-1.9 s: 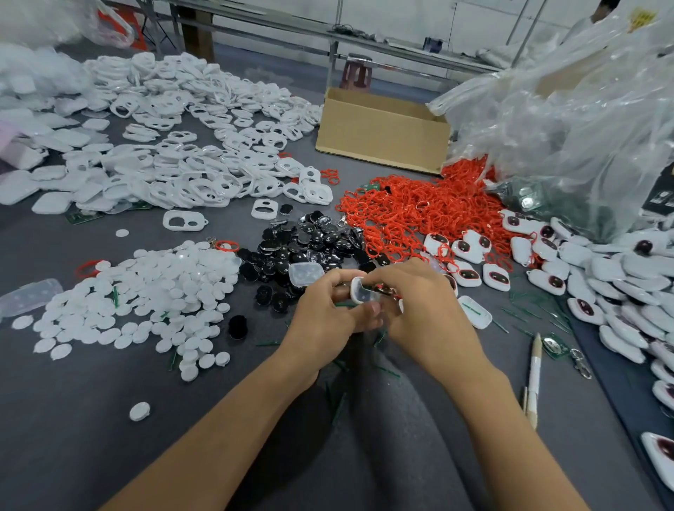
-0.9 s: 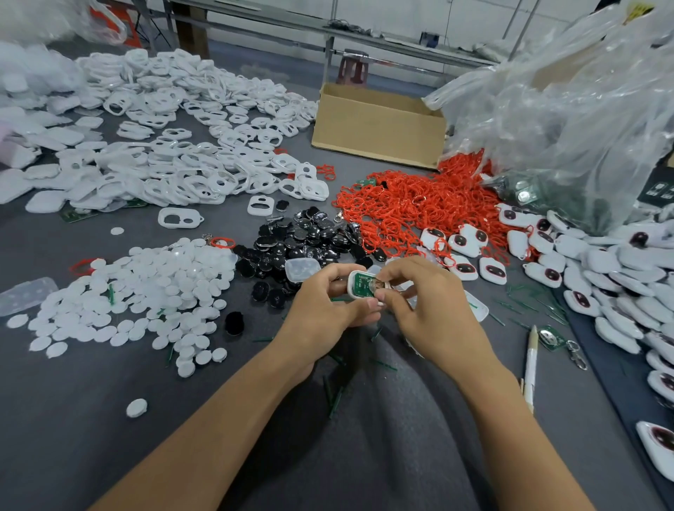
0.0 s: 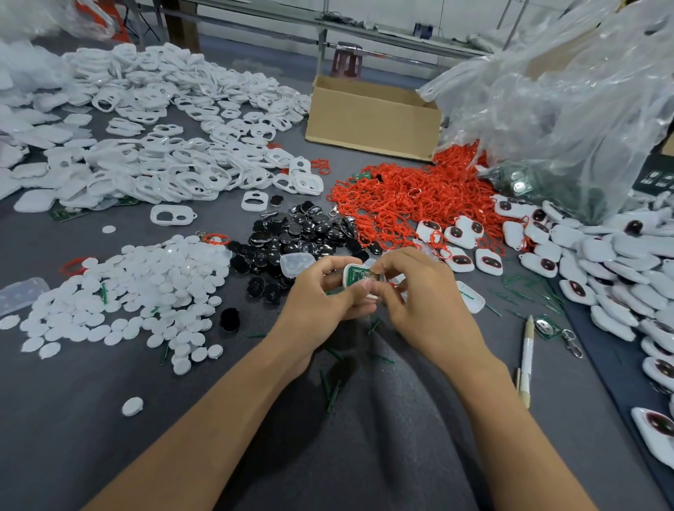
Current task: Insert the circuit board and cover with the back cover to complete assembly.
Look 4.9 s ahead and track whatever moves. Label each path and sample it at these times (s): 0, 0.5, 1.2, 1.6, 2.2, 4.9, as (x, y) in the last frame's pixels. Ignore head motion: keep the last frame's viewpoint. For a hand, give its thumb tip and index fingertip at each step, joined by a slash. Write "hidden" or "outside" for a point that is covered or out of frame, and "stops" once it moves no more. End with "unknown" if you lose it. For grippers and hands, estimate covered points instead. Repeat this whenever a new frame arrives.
left hand: (369, 284)/(365, 266) (355, 279)/(362, 271) (355, 278)/(360, 267) (354, 274)/(360, 266) (344, 267)/(367, 266) unknown
right hand: (371, 280)/(372, 275) (369, 284)/(370, 274) (365, 288)/(365, 272) (363, 285)/(364, 274) (364, 286)/(364, 274) (139, 185)/(146, 191)

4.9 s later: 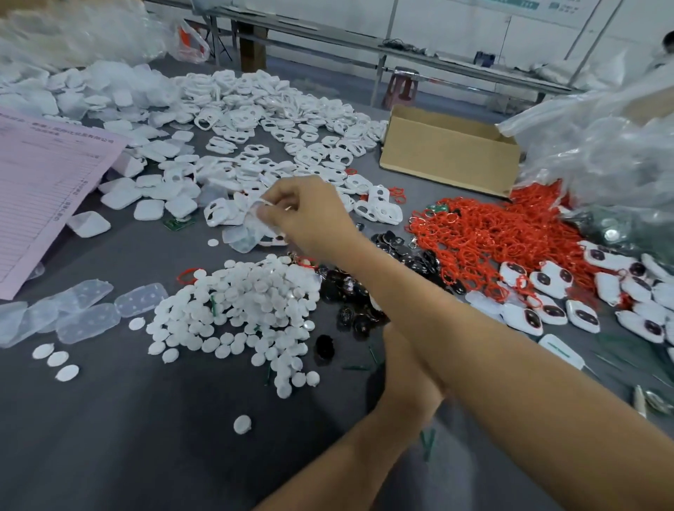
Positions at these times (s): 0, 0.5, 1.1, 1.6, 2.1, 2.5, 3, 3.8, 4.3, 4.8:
white plastic front shell: hidden hidden (435, 316) (443, 322) (450, 328) (452, 333) (454, 337) (464, 341) (461, 334) (444, 311)
green circuit board: hidden hidden (436, 315) (444, 321) (448, 327) hidden hidden hidden hidden hidden
white plastic back cover: (258, 219) (464, 309) (487, 319) (498, 315) (496, 313) (466, 331) (458, 333) (468, 338) (463, 330) hidden
right hand: (259, 210)/(263, 215) (449, 319)/(450, 298) (470, 335)/(488, 320) (492, 327)/(494, 287) (503, 314)/(514, 269) (477, 324)/(487, 296) (464, 331)/(460, 308) (465, 345)/(475, 332) (468, 326)/(470, 319) (444, 326)/(450, 320)

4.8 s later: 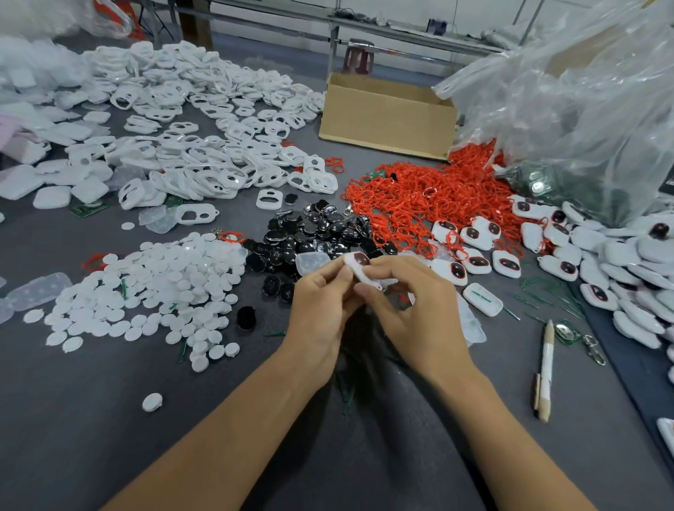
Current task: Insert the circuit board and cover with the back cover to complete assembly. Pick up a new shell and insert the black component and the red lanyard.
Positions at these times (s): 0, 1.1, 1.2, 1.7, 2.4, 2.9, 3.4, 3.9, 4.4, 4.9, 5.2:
white plastic front shell: (363, 269) (378, 285) (383, 287) (467, 256) hidden hidden hidden hidden hidden hidden hidden
white plastic front shell: (269, 198) (269, 198) (269, 198) (269, 198) (269, 198) (275, 198) (315, 227) (372, 280) (353, 277) stops
left hand: (355, 268)/(373, 259) (370, 276)/(390, 262) (373, 278)/(393, 264) (382, 276)/(391, 276) (363, 247)/(363, 285) (260, 206)/(262, 213) (344, 219)/(315, 201) (390, 275)/(387, 257) (367, 261)/(384, 261) (379, 270)/(392, 259) (388, 257)/(389, 249)
right hand: (362, 283)/(367, 277) (382, 295)/(369, 265) (385, 297)/(371, 266) (462, 266)/(458, 255) (446, 262)/(441, 253) (428, 282)/(417, 275) (433, 278)/(422, 267) (411, 248)/(404, 247) (428, 226)/(427, 223) (428, 227)/(426, 215) (412, 258)/(403, 245)

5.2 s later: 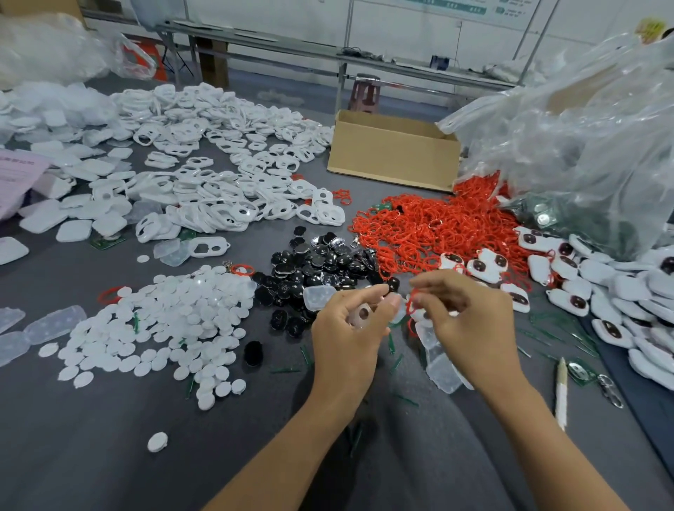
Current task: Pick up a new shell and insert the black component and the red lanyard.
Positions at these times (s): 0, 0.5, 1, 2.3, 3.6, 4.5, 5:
white plastic front shell: (363, 312) (373, 318) (387, 318) (394, 324) (405, 310) (403, 320) (404, 322)
red plastic loop: (413, 298) (405, 314) (412, 310) (399, 321) (410, 309) stops
left hand: (395, 294)/(395, 286) (398, 303)/(400, 305) (401, 315)/(403, 302) (394, 306)/(402, 299) (404, 305)/(417, 290) (399, 307)/(413, 295) (398, 307)/(413, 296)
right hand: (418, 295)/(409, 282) (401, 313)/(408, 310) (419, 304)/(414, 300) (412, 310)/(402, 308) (409, 305)/(415, 283) (422, 304)/(415, 301) (422, 304)/(414, 302)

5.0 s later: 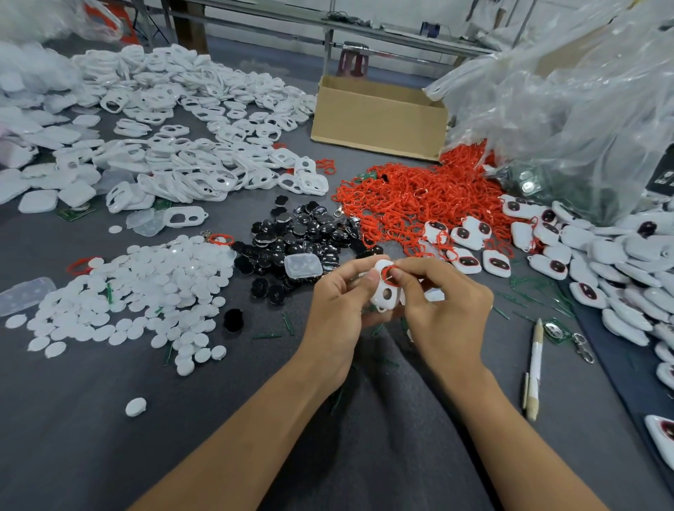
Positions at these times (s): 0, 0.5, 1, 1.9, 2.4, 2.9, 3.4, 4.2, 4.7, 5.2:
left hand: (380, 272)/(394, 259) (380, 270)/(386, 261) (376, 273)/(383, 263) (378, 270)/(384, 273) (377, 269)/(392, 273) (377, 274)/(388, 269) (387, 282)/(392, 281) (382, 273)/(389, 272) (381, 277)/(385, 270) (380, 279)/(383, 274)
right hand: (403, 268)/(396, 265) (397, 270)/(391, 269) (394, 271)/(386, 264) (394, 269)/(389, 268) (394, 265)/(389, 269) (390, 269)/(387, 269) (404, 269)/(396, 271) (393, 265)/(390, 268) (389, 267)/(382, 266) (386, 271)/(388, 272)

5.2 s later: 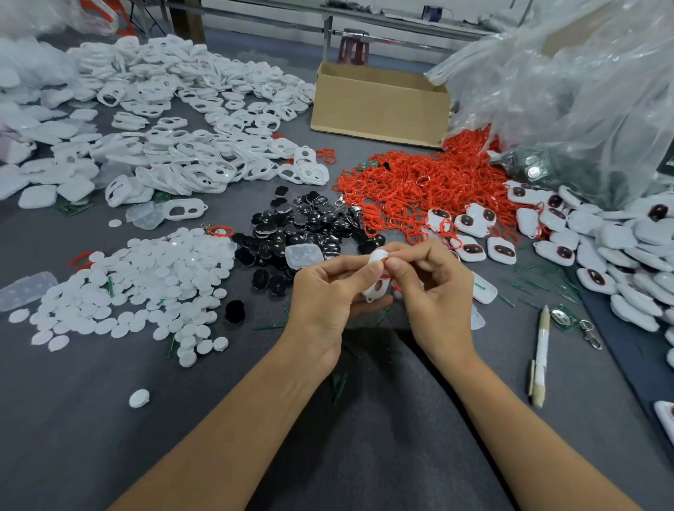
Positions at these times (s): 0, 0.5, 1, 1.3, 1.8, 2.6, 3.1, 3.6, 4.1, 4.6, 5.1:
white plastic front shell: (376, 275) (374, 269) (376, 269) (371, 271) (369, 277) (377, 267) (377, 269) (366, 261) (364, 272) (362, 265) (383, 277)
red plastic loop: (383, 267) (379, 257) (381, 257) (376, 259) (373, 264) (380, 257) (378, 260) (367, 251) (368, 269) (365, 259) (385, 273)
black plastic button component: hidden hidden hidden hidden hidden hidden hidden hidden hidden (394, 232) (402, 261)
left hand: (383, 268)/(386, 263) (377, 257)/(388, 258) (376, 255)/(387, 255) (377, 261)/(379, 259) (366, 260)/(378, 260) (370, 249)/(390, 245) (374, 246)/(399, 244) (354, 249)/(370, 245) (368, 266)/(377, 258) (369, 258)/(374, 245) (382, 266)/(398, 255)
right hand: (388, 260)/(391, 260) (383, 264)/(387, 241) (385, 260)/(385, 241) (382, 267)/(384, 245) (380, 272)/(380, 253) (387, 259)/(374, 261) (380, 256)/(372, 266) (387, 257)/(378, 251) (402, 236)/(389, 230) (404, 220)/(400, 215) (390, 277)/(397, 261)

